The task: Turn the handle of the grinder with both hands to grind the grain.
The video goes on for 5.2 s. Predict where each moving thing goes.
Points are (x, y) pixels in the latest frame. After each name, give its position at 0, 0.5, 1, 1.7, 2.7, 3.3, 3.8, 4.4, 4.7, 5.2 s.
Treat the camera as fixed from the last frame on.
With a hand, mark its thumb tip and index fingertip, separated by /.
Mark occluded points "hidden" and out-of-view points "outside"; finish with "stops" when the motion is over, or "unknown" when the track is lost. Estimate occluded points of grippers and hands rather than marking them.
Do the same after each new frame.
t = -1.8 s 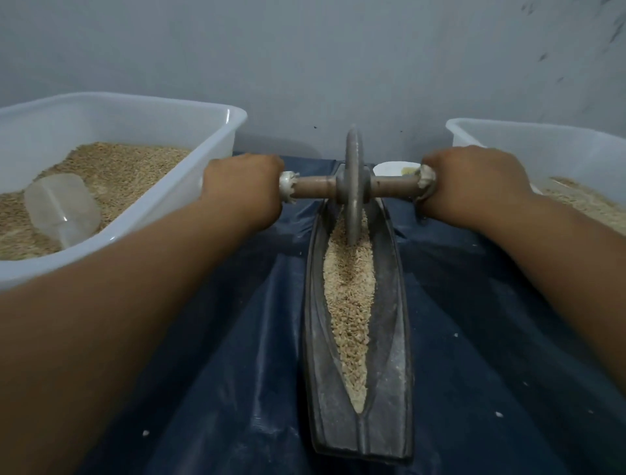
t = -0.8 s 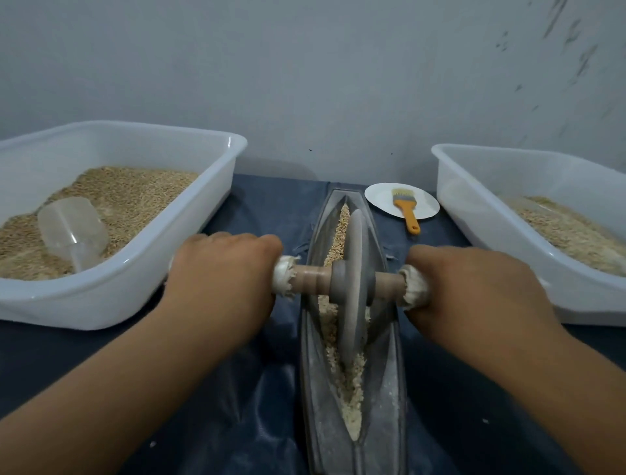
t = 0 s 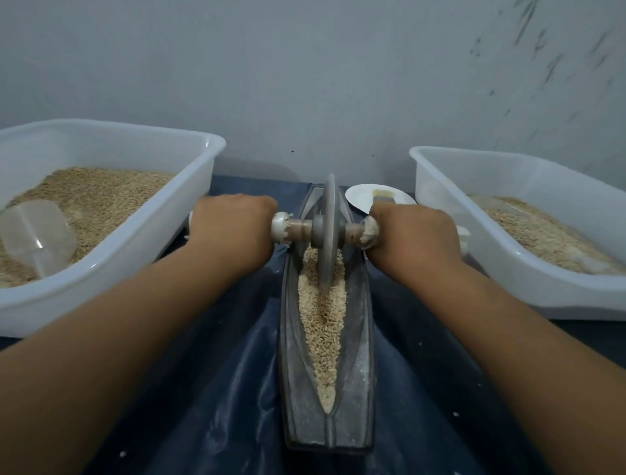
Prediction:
metal grinding wheel with wooden handles: (330, 232) (329, 259) (331, 288) (337, 250) (337, 251) (335, 289) (343, 296) (337, 225) (332, 246) (341, 286)
left hand: (263, 232)/(261, 228) (253, 253)/(252, 253) (241, 283)/(230, 286) (260, 237)/(255, 239) (256, 239)/(258, 238) (239, 272)/(233, 279) (230, 275)/(230, 281) (262, 221)/(267, 214) (250, 242)/(249, 244) (240, 270)/(239, 274)
right hand: (378, 240)/(384, 233) (391, 258)/(393, 254) (402, 296)/(415, 294) (387, 259)/(395, 253) (390, 263)/(398, 258) (402, 296)/(423, 300) (411, 313)/(431, 314) (387, 238)/(387, 232) (393, 254)/(399, 249) (409, 305)/(426, 306)

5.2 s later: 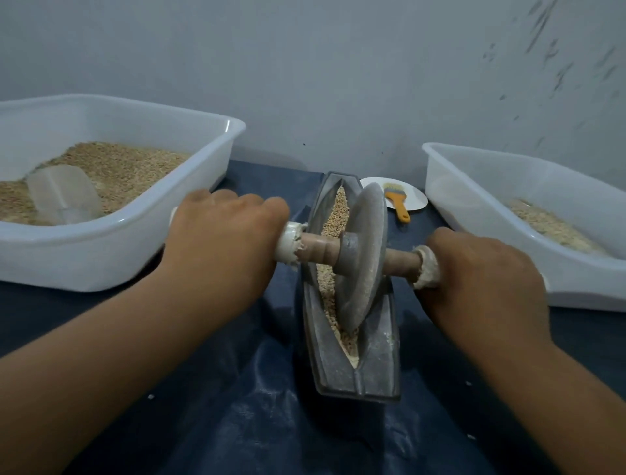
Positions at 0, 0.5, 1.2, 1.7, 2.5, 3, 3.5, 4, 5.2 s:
metal grinding wheel with wooden handles: (361, 256) (353, 221) (367, 255) (349, 216) (353, 223) (357, 259) (349, 225) (366, 264) (367, 269)
left hand: (264, 237)/(266, 236) (277, 214)/(276, 210) (260, 227)/(267, 226) (279, 206)/(281, 205) (278, 211)/(279, 209) (260, 245)/(260, 245) (276, 213)/(274, 213) (256, 247)/(257, 244) (243, 264)/(246, 252)
right hand: (423, 280)/(442, 278) (404, 232)/(414, 233) (419, 287)/(437, 278) (407, 229)/(408, 221) (410, 240)/(416, 230) (423, 313)/(433, 267) (400, 253)/(410, 230) (427, 348)/(430, 268) (436, 341)/(443, 273)

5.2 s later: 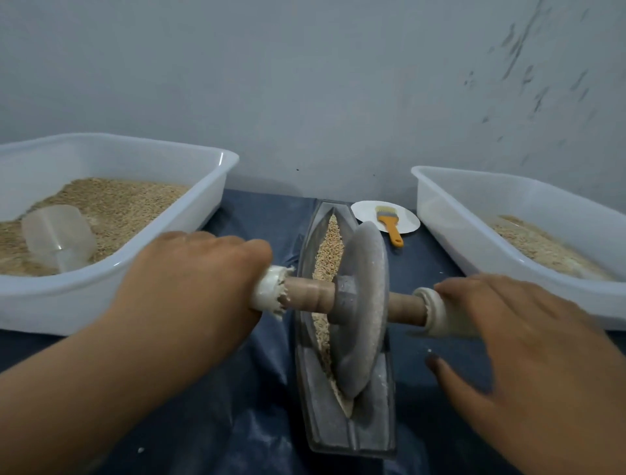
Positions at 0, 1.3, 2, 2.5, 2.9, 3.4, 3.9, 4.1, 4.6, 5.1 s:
metal grinding wheel with wooden handles: (360, 304) (341, 247) (357, 296) (349, 258) (344, 215) (350, 253) (356, 288) (352, 296) (340, 272) (337, 215)
left hand: (236, 301)/(238, 292) (273, 242)/(270, 241) (243, 287)/(244, 284) (271, 241)/(269, 239) (280, 207)/(284, 202) (276, 239)/(279, 234) (260, 262)/(256, 266) (251, 277)/(244, 279) (258, 270)/(253, 270) (271, 219)/(273, 215)
right hand: (432, 375)/(435, 304) (387, 252)/(407, 258) (404, 315)/(440, 315) (393, 283)/(411, 282) (392, 230)/(398, 227) (393, 274)/(409, 277) (407, 318)/(429, 313) (414, 321)/(439, 315) (405, 285)/(421, 284) (390, 224)/(401, 218)

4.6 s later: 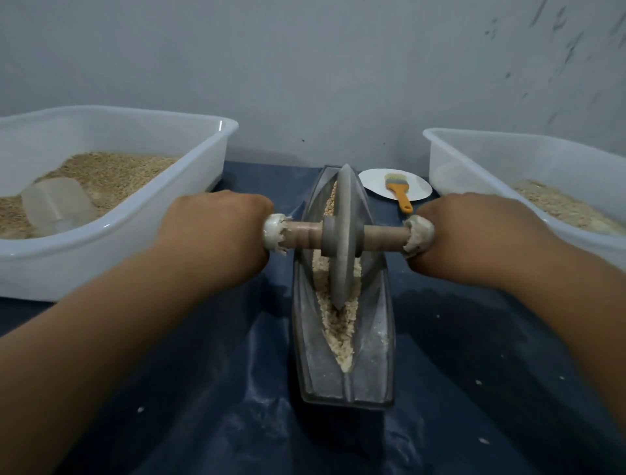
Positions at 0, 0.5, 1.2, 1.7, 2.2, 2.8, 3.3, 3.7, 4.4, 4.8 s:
metal grinding wheel with wooden handles: (343, 237) (341, 180) (343, 222) (347, 253) (351, 241) (345, 182) (351, 211) (355, 232) (358, 250) (367, 258)
left hand: (258, 236)/(252, 236) (273, 186)/(274, 181) (261, 225)/(260, 222) (242, 250)/(237, 248) (253, 236)/(249, 234) (270, 183)/(276, 179) (269, 213)/(274, 206) (260, 223)/(265, 218) (249, 230)/(244, 231) (242, 231)/(241, 230)
right hand: (413, 249)/(431, 247) (398, 188)/(410, 181) (410, 225)/(427, 223) (428, 255)/(454, 256) (420, 257)/(440, 256) (401, 203)/(413, 193) (407, 238)/(422, 232) (414, 267)/(430, 257) (424, 270)/(449, 271) (439, 291)/(464, 288)

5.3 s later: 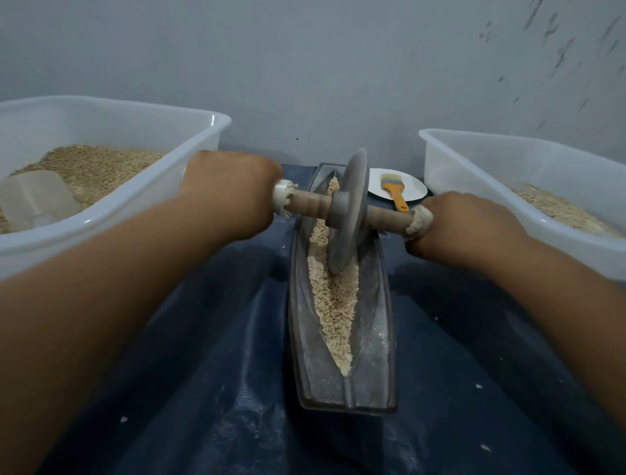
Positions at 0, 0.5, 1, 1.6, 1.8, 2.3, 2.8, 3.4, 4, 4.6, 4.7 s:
metal grinding wheel with wooden handles: (348, 211) (345, 237) (350, 244) (347, 242) (361, 262) (351, 224) (347, 187) (343, 233) (346, 235) (341, 204) (341, 215)
left hand: (264, 200)/(265, 197) (250, 221)/(245, 224) (235, 232)/(237, 232) (244, 227)/(238, 228) (221, 254)/(225, 246) (265, 206)/(264, 202) (272, 180)/(277, 173) (255, 225)/(251, 225) (256, 225)/(249, 223) (266, 204)/(266, 197) (259, 214)/(259, 208)
right hand: (411, 239)/(424, 238) (422, 254)/(441, 255) (426, 259)/(453, 264) (421, 254)/(449, 258) (435, 282)/(474, 279) (398, 240)/(419, 245) (390, 204)/(403, 202) (405, 241)/(423, 243) (405, 246)/(425, 248) (400, 213)/(413, 211) (403, 224)/(418, 224)

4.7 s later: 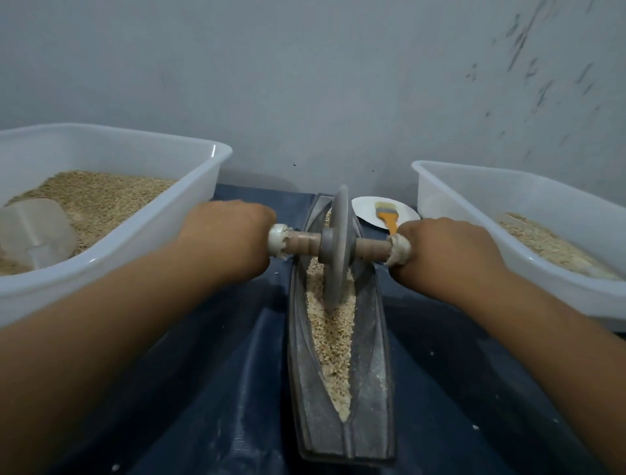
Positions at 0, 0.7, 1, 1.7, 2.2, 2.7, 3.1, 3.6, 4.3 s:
metal grinding wheel with wooden handles: (338, 247) (355, 295) (342, 232) (344, 270) (356, 297) (350, 244) (343, 216) (347, 236) (340, 288)
left hand: (257, 245)/(258, 239) (232, 285)/(231, 279) (263, 224)/(269, 221) (248, 261)/(251, 257) (232, 283)/(230, 281) (265, 232)/(270, 226) (268, 214)/(273, 210) (269, 227)/(272, 219) (235, 284)/(232, 280)
right hand: (398, 257)/(413, 257) (416, 325)/(442, 321) (399, 249)/(408, 248) (410, 286)/(432, 291) (447, 336)/(450, 317) (401, 267)/(418, 270) (392, 239)/(404, 231) (400, 262)/(412, 260) (424, 293)/(453, 299)

